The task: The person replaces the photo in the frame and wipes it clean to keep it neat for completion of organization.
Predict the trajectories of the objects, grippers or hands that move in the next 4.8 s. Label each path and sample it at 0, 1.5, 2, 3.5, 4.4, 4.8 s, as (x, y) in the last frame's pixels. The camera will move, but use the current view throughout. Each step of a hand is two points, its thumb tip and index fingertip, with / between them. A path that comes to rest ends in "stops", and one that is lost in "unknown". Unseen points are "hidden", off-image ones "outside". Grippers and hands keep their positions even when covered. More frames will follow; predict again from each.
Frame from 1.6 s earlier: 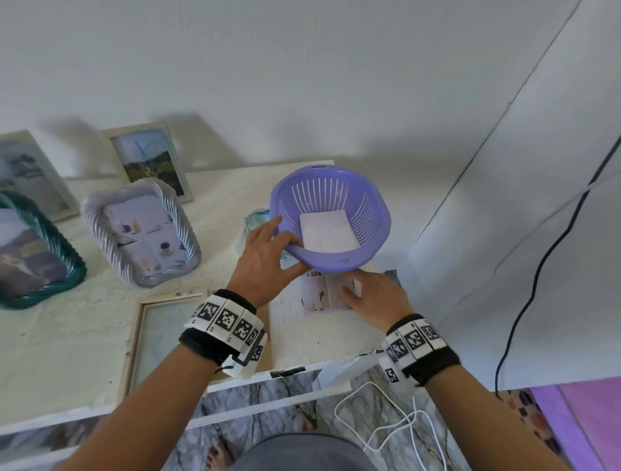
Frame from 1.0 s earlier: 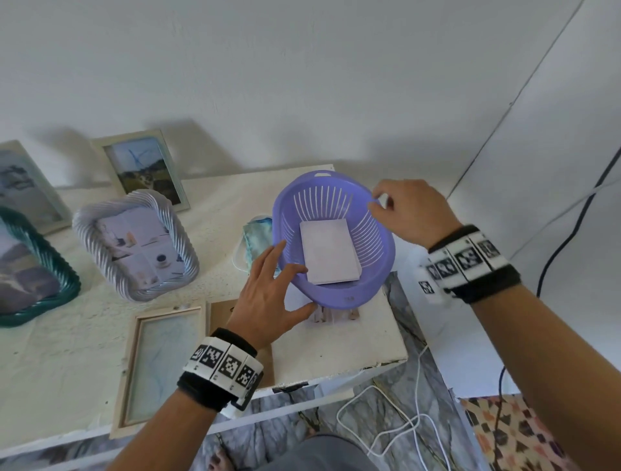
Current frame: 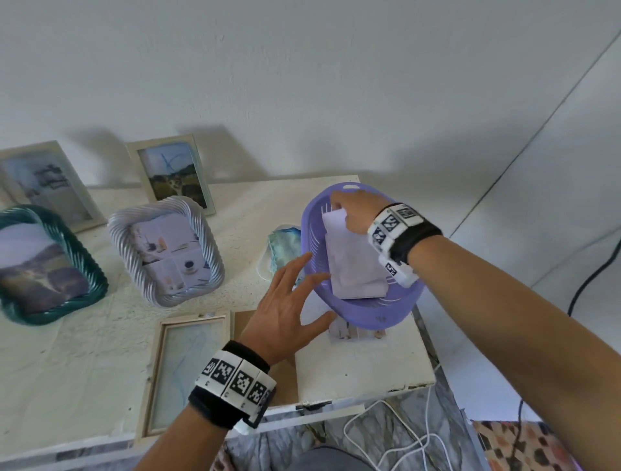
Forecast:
still-life collage photo: (354, 256) (167, 381) (167, 384) hidden hidden hidden
brown frame backing board: (277, 369) (277, 369) (277, 369) (172, 380) stops
left hand: (334, 313)/(328, 277) (136, 390)/(151, 351) (135, 394)/(150, 352) (142, 396)/(148, 354) (142, 397)/(150, 354) (140, 399)/(146, 368)
right hand: (351, 215)/(338, 208) (203, 370)/(209, 336) (200, 362)/(209, 343) (179, 376)/(199, 363) (214, 373)/(224, 366) (214, 367)/(229, 363)

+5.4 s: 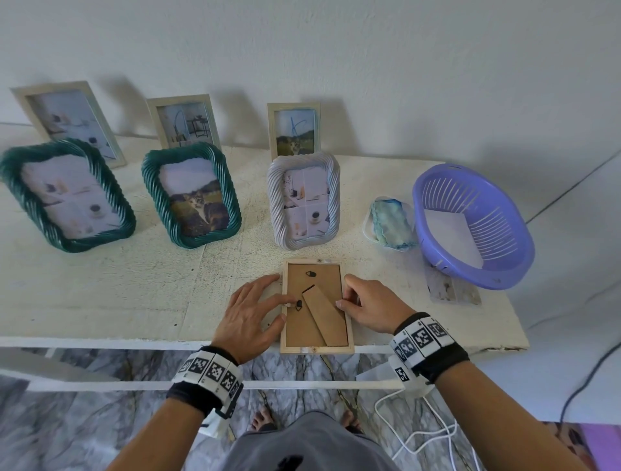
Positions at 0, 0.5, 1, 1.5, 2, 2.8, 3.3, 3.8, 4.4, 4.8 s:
still-life collage photo: hidden hidden hidden hidden hidden hidden (383, 294) (341, 280) (292, 273) (289, 273)
light wooden frame (collage photo): (316, 305) (316, 305) (316, 305) (316, 305) (316, 305) (313, 303) (382, 294) (341, 281) (292, 274) (289, 273)
blue-green wiping cloth: (392, 223) (392, 223) (392, 223) (392, 223) (392, 223) (392, 223) (392, 223) (392, 223) (387, 206) (386, 207)
left hand: (282, 316)/(293, 298) (283, 314)/(285, 284) (283, 314)/(285, 284) (283, 315)/(285, 284) (283, 314)/(286, 283) (278, 276)/(280, 265) (329, 273)/(335, 265) (304, 262)/(300, 235) (257, 254)/(255, 226) (251, 254)/(247, 225)
right hand: (337, 303)/(347, 299) (335, 280)/(327, 255) (339, 286)/(324, 265) (308, 345)/(320, 277) (303, 341)/(313, 284) (335, 301)/(334, 279) (398, 276)/(396, 256) (373, 270)/(367, 254) (380, 220)/(386, 211) (385, 221)/(391, 205)

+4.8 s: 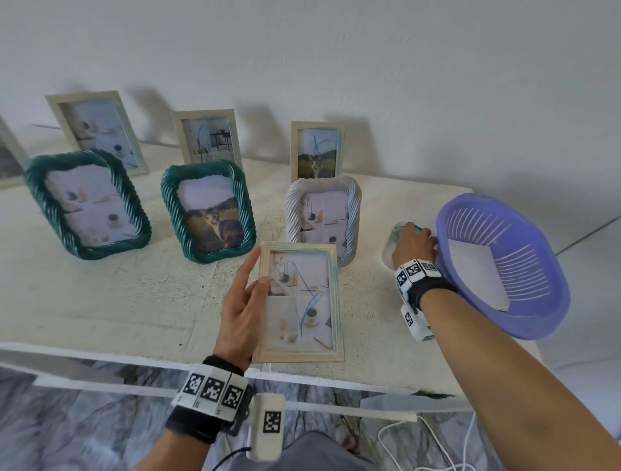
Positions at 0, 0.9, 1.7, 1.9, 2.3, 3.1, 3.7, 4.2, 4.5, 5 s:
still-life collage photo: (300, 302) (300, 316) (300, 322) (299, 321) (302, 315) (286, 294) (292, 292) (288, 302) (289, 301) (298, 296)
light wooden frame (collage photo): (300, 302) (311, 302) (311, 308) (310, 305) (309, 308) (288, 297) (289, 300) (288, 306) (289, 308) (299, 309)
blue-green wiping cloth: (406, 233) (311, 276) (308, 282) (307, 277) (317, 277) (308, 295) (286, 325) (303, 335) (299, 337) (302, 328)
left hand: (262, 279)/(260, 249) (284, 275)/(279, 238) (284, 282)/(278, 243) (281, 278)/(276, 239) (273, 284)/(268, 249) (255, 275)/(243, 241) (252, 277)/(243, 243) (249, 281)/(243, 249) (251, 281)/(245, 249) (261, 282)/(255, 248)
right hand: (404, 248)/(411, 231) (313, 282)/(305, 268) (313, 289)/(307, 277) (311, 286)/(306, 272) (323, 295)/(318, 278) (315, 309)/(310, 295) (296, 341)/(291, 328) (319, 345)/(309, 338) (314, 346)/(304, 342) (314, 334)/(304, 327)

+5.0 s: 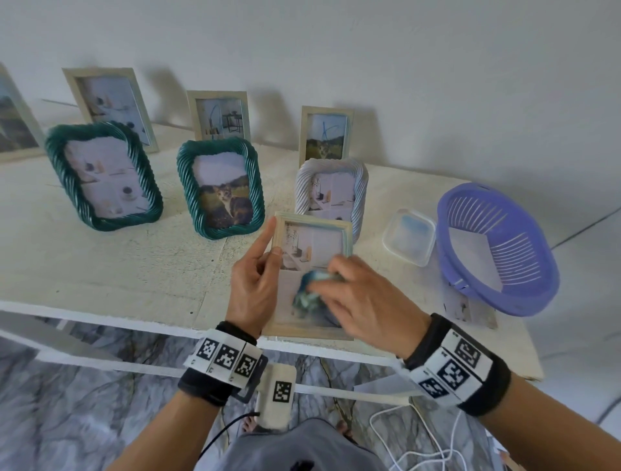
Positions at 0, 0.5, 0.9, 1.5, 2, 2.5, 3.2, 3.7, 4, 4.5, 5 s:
still-life collage photo: (309, 266) (308, 269) (303, 270) (303, 273) (299, 274) (304, 275) (301, 275) (296, 264) (306, 256) (311, 254) (317, 251)
light wooden frame (collage photo): (310, 276) (307, 275) (303, 271) (303, 274) (299, 275) (304, 276) (301, 275) (296, 265) (306, 257) (285, 255) (325, 253)
blue-green wiping cloth: (312, 293) (305, 304) (377, 263) (391, 240) (396, 230) (386, 246) (388, 233) (399, 237) stops
left hand: (274, 251)/(269, 219) (273, 251)/(271, 220) (268, 245)/(262, 215) (269, 245)/(270, 216) (266, 245)/(266, 217) (274, 244)/(276, 216) (272, 245)/(275, 216) (260, 240)/(257, 209) (271, 227)/(266, 216) (287, 228)/(292, 230) (329, 237)/(292, 203)
right hand: (324, 299)/(314, 293) (316, 318)/(305, 312) (371, 255)/(367, 241) (401, 230)/(388, 226) (400, 240)/(400, 216) (396, 229)/(400, 243) (403, 231)/(402, 222) (378, 229)/(375, 229) (336, 239)/(318, 242) (288, 267)/(295, 245) (356, 231)/(336, 241)

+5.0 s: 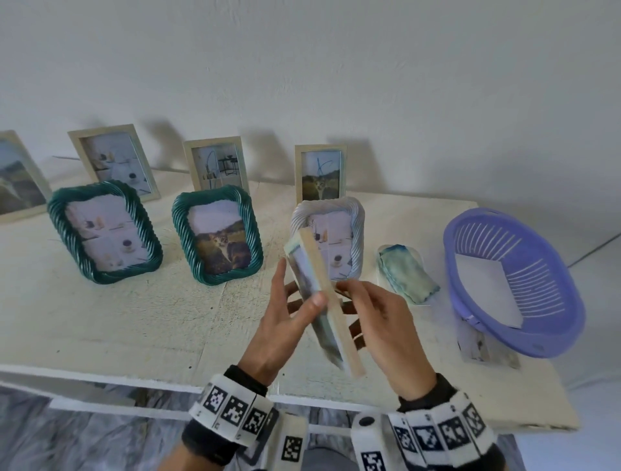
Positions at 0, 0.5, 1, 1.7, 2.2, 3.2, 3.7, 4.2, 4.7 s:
still-life collage photo: (314, 299) (283, 314) (120, 314) outside (11, 246) stops
light wooden frame (collage photo): (323, 301) (283, 314) (123, 314) outside (14, 245) stops
light wooden frame (dog photo): (17, 179) (17, 179) (17, 179) (17, 179) (17, 179) (13, 177) outside outside (226, 264)
left hand: (319, 296)/(285, 251) (209, 280)/(265, 297) outside/(80, 296) outside outside outside outside outside (166, 254)/(163, 213)
right hand: (351, 282)/(331, 293) (312, 284)/(300, 307) (123, 267)/(125, 287) outside outside/(3, 215) outside/(3, 128) outside outside (229, 228)/(254, 189)

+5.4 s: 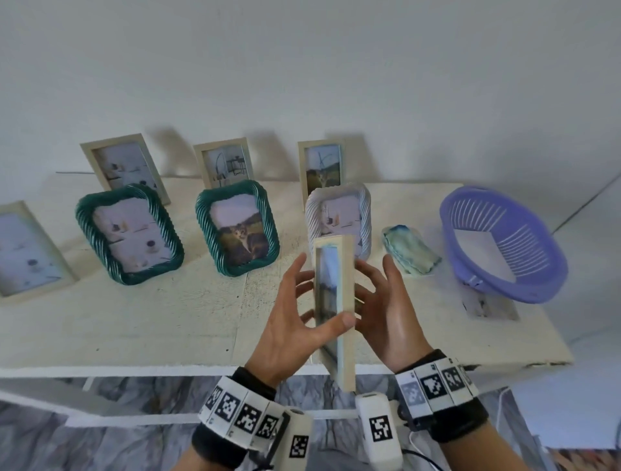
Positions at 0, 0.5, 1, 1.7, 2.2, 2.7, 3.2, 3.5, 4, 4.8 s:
light wooden frame (dog photo): (335, 309) (320, 311) (328, 306) (342, 318) stops
left hand: (351, 318)/(306, 253) (325, 295)/(327, 281) (296, 266)/(294, 272) (311, 298)/(305, 288) (317, 320)/(308, 294) (319, 320)/(309, 294) (321, 321)/(299, 282) (320, 318)/(308, 289) (319, 311)/(312, 293) (315, 311)/(308, 296)
right hand: (385, 254)/(347, 257) (356, 260)/(339, 264) (363, 293)/(354, 288) (369, 313)/(360, 304) (363, 324)/(360, 317) (357, 323)/(363, 318) (360, 322)/(363, 312) (369, 322)/(366, 305) (369, 321)/(362, 295) (337, 282)/(351, 281)

